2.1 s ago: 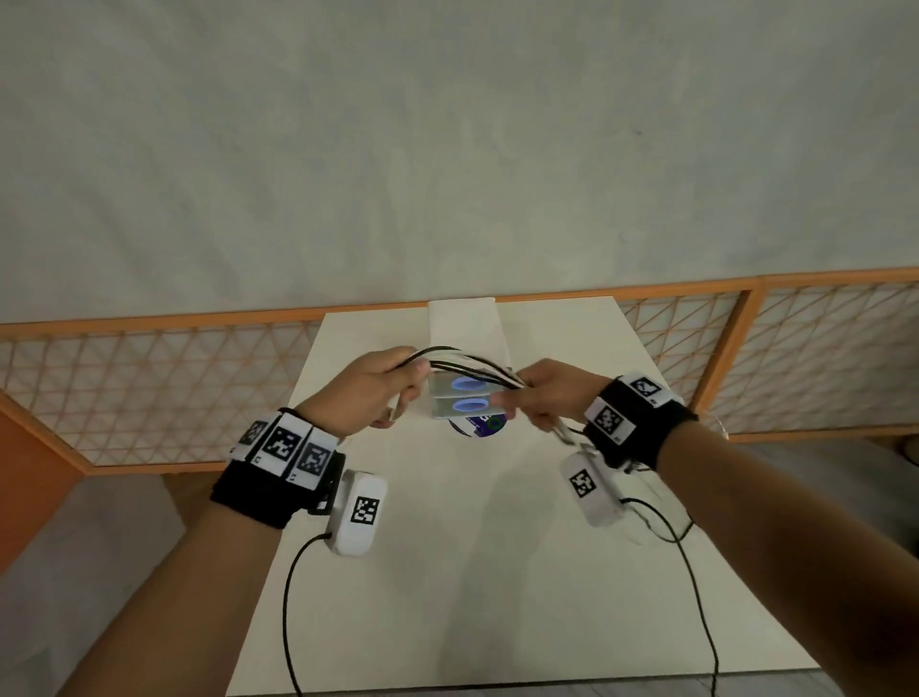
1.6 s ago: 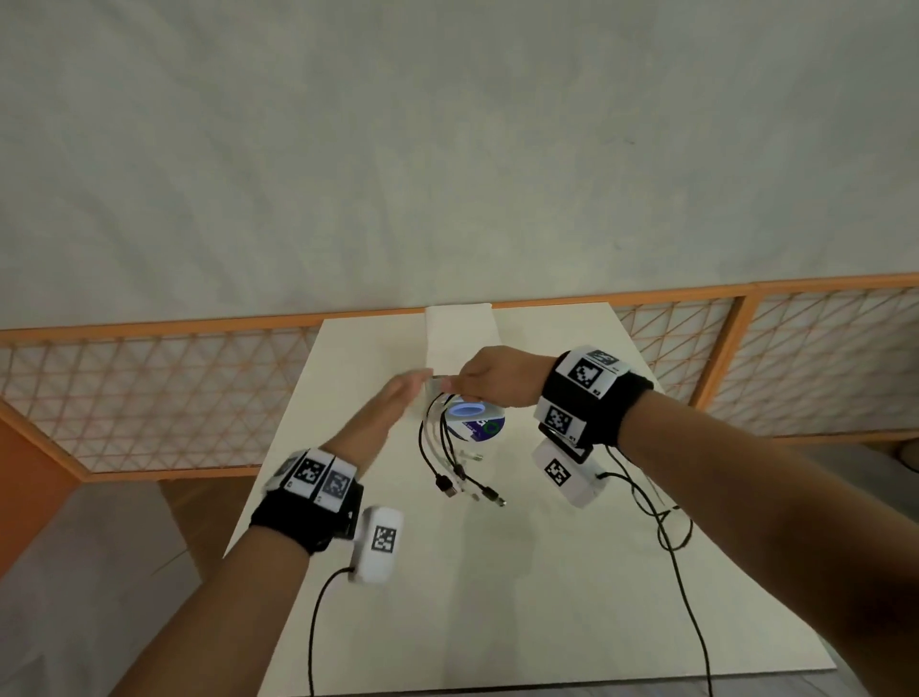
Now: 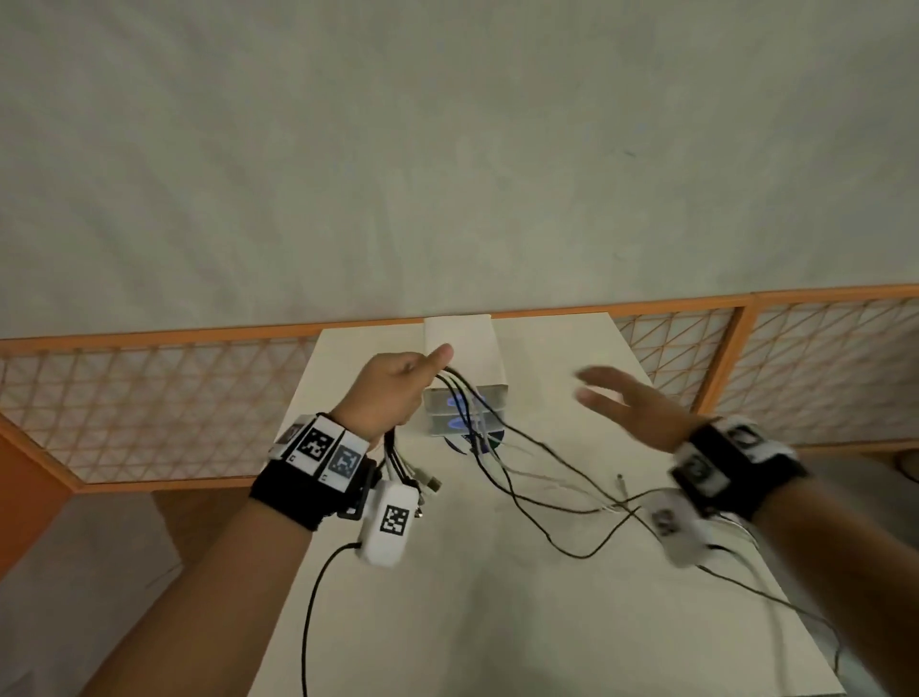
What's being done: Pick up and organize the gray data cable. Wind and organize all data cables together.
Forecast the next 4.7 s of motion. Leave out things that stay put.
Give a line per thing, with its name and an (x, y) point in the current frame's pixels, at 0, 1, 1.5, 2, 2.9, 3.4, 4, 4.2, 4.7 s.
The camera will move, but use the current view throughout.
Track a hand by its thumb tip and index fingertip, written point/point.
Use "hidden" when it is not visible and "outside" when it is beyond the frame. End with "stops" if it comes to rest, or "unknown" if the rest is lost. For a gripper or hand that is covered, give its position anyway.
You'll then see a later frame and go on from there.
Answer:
bundle of black, white and gray data cables: (505, 453) (555, 394) (561, 413) (527, 432) (434, 406) (446, 379) (434, 415) (421, 434) (453, 411)
left hand: (449, 343)/(402, 379) (416, 366)/(384, 406) (353, 366)/(311, 401) (407, 362)/(379, 398) (388, 307)/(423, 348) (475, 384)/(497, 416) (394, 337)/(401, 358) (406, 337)/(409, 381) (448, 356)/(468, 428)
right hand: (567, 392)/(565, 376) (693, 377)/(734, 415) unknown

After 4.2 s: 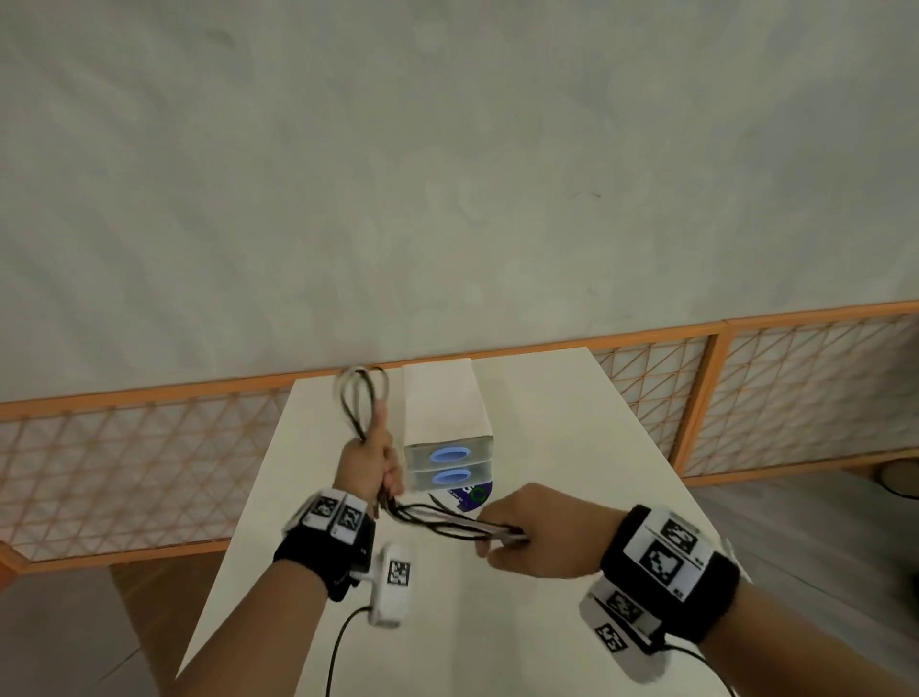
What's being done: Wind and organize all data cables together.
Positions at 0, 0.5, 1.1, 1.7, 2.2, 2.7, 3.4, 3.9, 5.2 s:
bundle of black, white and gray data cables: (402, 510) (436, 486) (417, 486) (443, 493) (404, 459) (396, 462) (446, 521) (432, 523) (455, 515)
left hand: (382, 400)/(387, 448) (427, 427)/(454, 504) (433, 491)/(437, 511) (492, 494)/(490, 473) (429, 420)/(436, 455) (383, 411)/(392, 443) (478, 482)/(468, 511) (495, 506)/(470, 524) (500, 492)/(479, 465)
right hand: (488, 546)/(494, 550) (438, 431)/(438, 408) (422, 411)/(402, 394) (412, 415)/(434, 402) (418, 479)/(417, 455) (446, 566)/(452, 565) (427, 483)/(438, 467) (410, 456)/(409, 452) (406, 399)/(428, 422)

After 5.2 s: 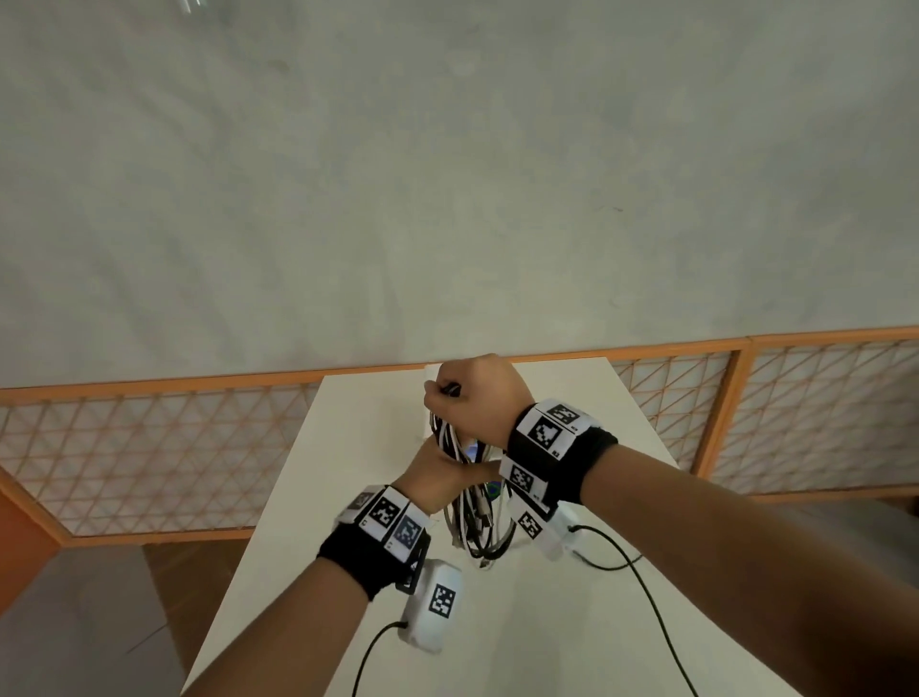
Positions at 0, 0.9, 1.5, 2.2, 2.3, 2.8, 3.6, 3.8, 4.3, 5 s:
bundle of black, white and gray data cables: (468, 489) (416, 430) (447, 457) (439, 466) (440, 466) (424, 441) (451, 452) (455, 456) (466, 447) (441, 430)
left hand: (510, 471)/(492, 447) (430, 384)/(440, 426) (463, 453)/(461, 452) (475, 424)/(457, 457) (475, 424)/(462, 458) (448, 401)/(456, 416) (473, 422)/(469, 464) (478, 431)/(487, 449) (508, 424)/(508, 437) (438, 314)/(405, 282)
right hand: (429, 384)/(448, 405) (468, 490)/(448, 523) (452, 476)/(457, 480) (463, 399)/(453, 422) (457, 406)/(457, 424) (473, 469)/(456, 460) (434, 525)/(444, 461) (446, 524)/(440, 480) (449, 499)/(447, 485) (442, 491)/(448, 487)

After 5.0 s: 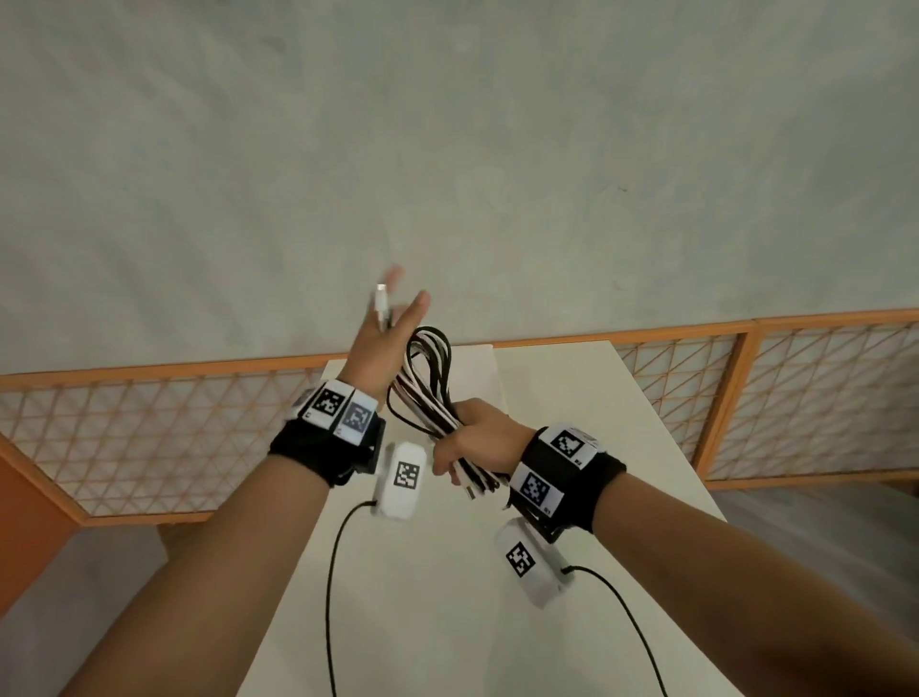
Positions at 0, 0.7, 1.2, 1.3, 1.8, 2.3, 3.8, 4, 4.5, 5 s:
bundle of black, white and gray data cables: (438, 410) (451, 419) (442, 426) (451, 429) (461, 436) (430, 488) (463, 458) (468, 460) (464, 462) (459, 459)
left hand: (434, 294)/(402, 262) (474, 328)/(467, 344) (452, 336)/(453, 367) (455, 320)/(436, 345) (508, 419)/(488, 432) (455, 451)/(455, 465) (474, 428)/(489, 451) (485, 429)/(492, 447) (492, 383)/(472, 367) (471, 386)/(475, 393)
right hand: (439, 469)/(445, 464) (444, 462)/(460, 467) (448, 476)/(458, 475) (457, 473)/(460, 470) (444, 469)/(443, 446) (429, 428)/(422, 433) (448, 514)/(441, 464) (457, 509)/(457, 494) (448, 504)/(452, 497) (435, 497)/(438, 490)

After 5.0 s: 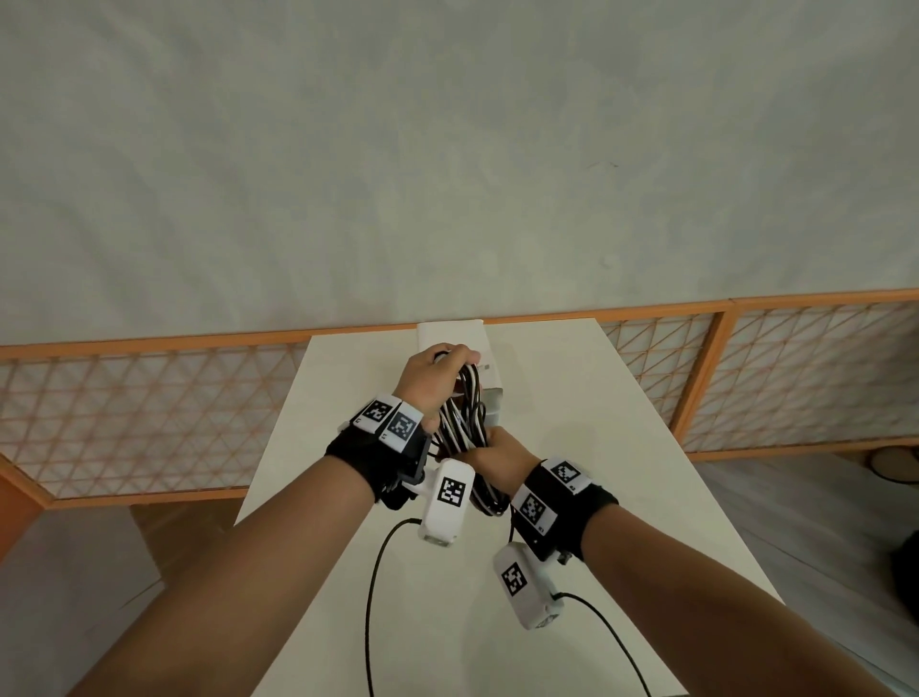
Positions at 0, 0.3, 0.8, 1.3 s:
bundle of black, white and gray data cables: (464, 428) (452, 430) (478, 411) (515, 354)
left hand: (475, 356)/(480, 363) (459, 361)/(466, 367) (400, 355)/(422, 367) (466, 409)/(475, 414)
right hand: (441, 466)/(443, 459) (435, 467)/(446, 469) (459, 455)/(472, 452) (501, 393)/(511, 392)

